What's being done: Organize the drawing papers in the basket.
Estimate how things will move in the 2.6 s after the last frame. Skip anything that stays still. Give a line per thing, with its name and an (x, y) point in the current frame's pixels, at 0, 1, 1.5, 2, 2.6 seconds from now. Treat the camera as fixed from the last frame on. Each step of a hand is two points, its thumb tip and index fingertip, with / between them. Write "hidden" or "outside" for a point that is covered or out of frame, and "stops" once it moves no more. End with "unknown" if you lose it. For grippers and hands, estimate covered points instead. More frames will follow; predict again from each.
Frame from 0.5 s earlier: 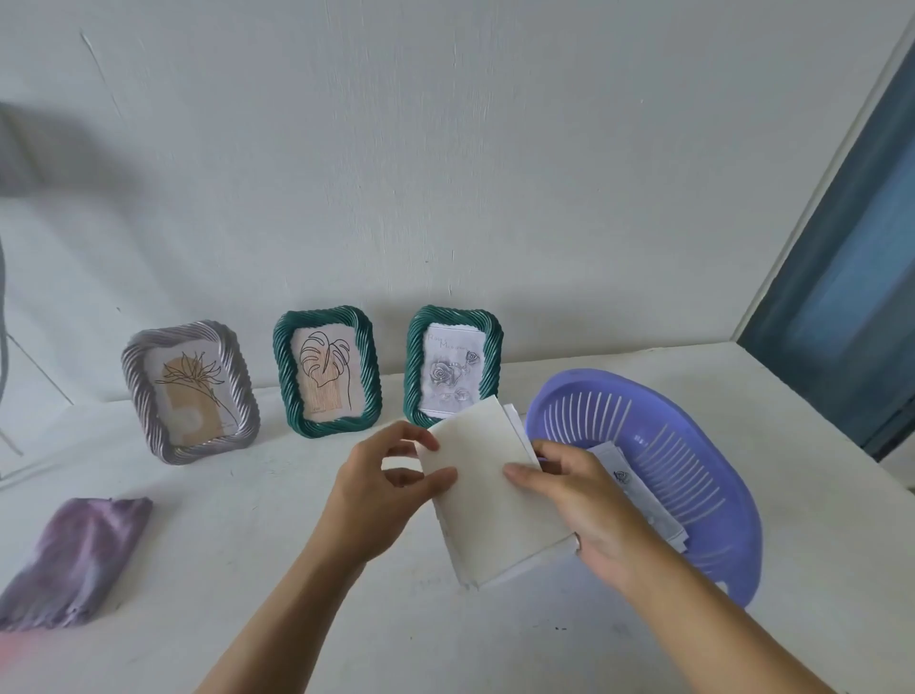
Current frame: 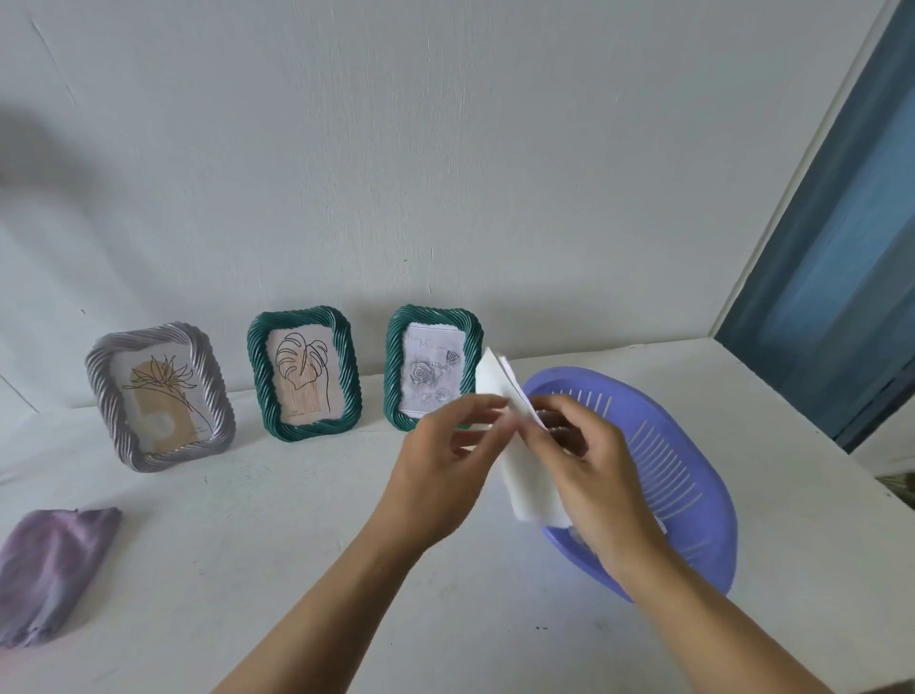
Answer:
stack of drawing papers with cat sketch: (523, 436) (607, 442) (599, 485) stops
left hand: (511, 417)/(512, 408) (523, 463)/(531, 446) (532, 484)/(529, 448) (537, 484)/(526, 442) (541, 478)/(512, 423)
right hand: (521, 413)/(514, 418) (621, 437)/(619, 404) (613, 476)/(611, 440) (626, 458)/(624, 435) (648, 456)/(647, 425)

